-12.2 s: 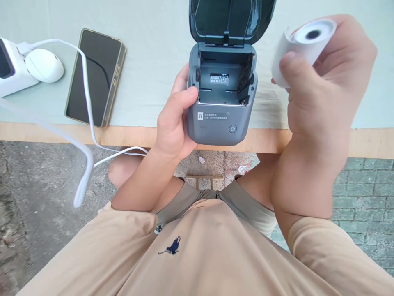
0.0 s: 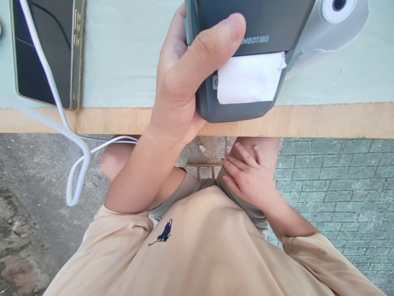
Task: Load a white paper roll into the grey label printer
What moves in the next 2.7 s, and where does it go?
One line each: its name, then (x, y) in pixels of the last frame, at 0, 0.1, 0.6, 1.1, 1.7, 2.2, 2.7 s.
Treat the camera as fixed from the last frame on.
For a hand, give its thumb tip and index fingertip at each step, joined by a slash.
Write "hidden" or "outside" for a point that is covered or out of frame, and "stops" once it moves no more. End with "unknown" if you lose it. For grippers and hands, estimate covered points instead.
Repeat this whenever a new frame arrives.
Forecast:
grey label printer: (244, 51) (243, 51) (244, 55) (243, 59) stops
right hand: (226, 179)/(220, 162) (217, 191)/(211, 175) (274, 149)/(278, 138) (272, 151)/(272, 139) (266, 153)/(271, 147) (267, 152)/(273, 146) (275, 144)/(280, 142)

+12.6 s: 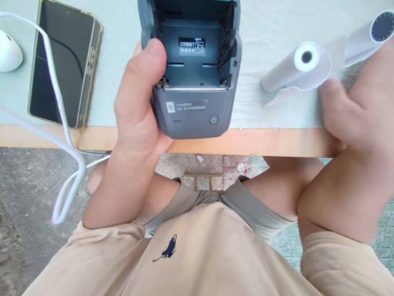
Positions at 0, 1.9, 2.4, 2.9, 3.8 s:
grey label printer: (192, 70) (185, 59) (189, 73) (180, 64) (202, 56)
white paper roll: (292, 69) hidden (220, 64) (189, 79) (207, 103)
left hand: (158, 39)/(211, 10) (145, 51)/(163, 35) (179, 71)/(177, 41) (150, 44)/(167, 47) (194, 118)/(172, 25)

